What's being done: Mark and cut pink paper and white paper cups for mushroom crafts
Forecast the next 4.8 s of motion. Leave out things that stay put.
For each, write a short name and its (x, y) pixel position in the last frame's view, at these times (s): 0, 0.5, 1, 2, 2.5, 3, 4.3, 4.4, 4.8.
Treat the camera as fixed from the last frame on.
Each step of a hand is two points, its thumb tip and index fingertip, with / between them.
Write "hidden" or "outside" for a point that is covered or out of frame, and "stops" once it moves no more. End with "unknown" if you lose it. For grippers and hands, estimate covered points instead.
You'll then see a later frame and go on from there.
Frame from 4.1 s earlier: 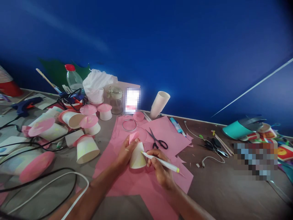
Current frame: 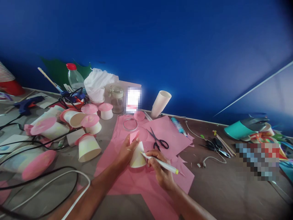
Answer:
right hand: (151, 156)/(146, 157) (151, 159)/(146, 160) (150, 161)/(144, 162) (148, 163)/(144, 163) (152, 158)/(147, 160) (151, 160)/(145, 162) stops

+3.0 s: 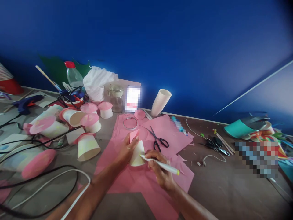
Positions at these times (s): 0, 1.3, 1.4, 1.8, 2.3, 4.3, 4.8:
right hand: (151, 159)/(145, 161) (151, 157)/(146, 159) (151, 157)/(146, 159) (150, 159)/(145, 161) (153, 157)/(148, 155) unknown

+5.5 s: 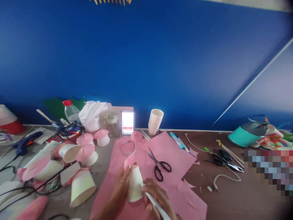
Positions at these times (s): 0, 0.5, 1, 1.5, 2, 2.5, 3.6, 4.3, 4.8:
white marker with yellow end: (156, 204) (161, 192) (163, 186) (157, 198) (158, 199) (159, 199) (154, 215) (156, 207) (156, 205)
right hand: (150, 208)/(142, 190) (154, 188)/(149, 182) (153, 183)/(150, 179) (151, 197)/(144, 191) (153, 197)/(144, 192) (152, 196)/(145, 191) (146, 211)/(139, 201) (149, 200)/(142, 193) (148, 199)/(142, 193)

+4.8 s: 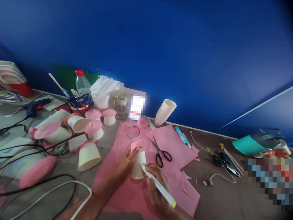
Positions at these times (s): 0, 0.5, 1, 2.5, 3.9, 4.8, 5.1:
white marker with yellow end: (158, 185) (159, 187) (158, 184) (156, 185) (158, 190) (157, 191) (159, 192)
right hand: (151, 178)/(146, 171) (150, 180)/(145, 178) (151, 178)/(146, 172) (149, 178)/(144, 171) (150, 182)/(145, 178) (148, 183)/(143, 177) (151, 182)/(145, 180)

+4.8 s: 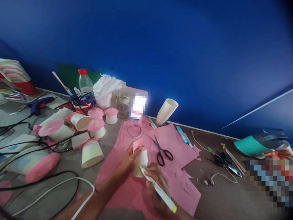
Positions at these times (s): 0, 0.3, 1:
white marker with yellow end: (158, 189) (161, 189) (162, 184)

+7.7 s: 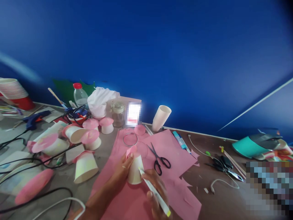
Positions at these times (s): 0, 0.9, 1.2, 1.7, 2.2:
right hand: (151, 195)/(144, 177) (147, 187)/(143, 176) (148, 189)/(143, 184) (146, 186)/(142, 180) (146, 187)/(143, 180)

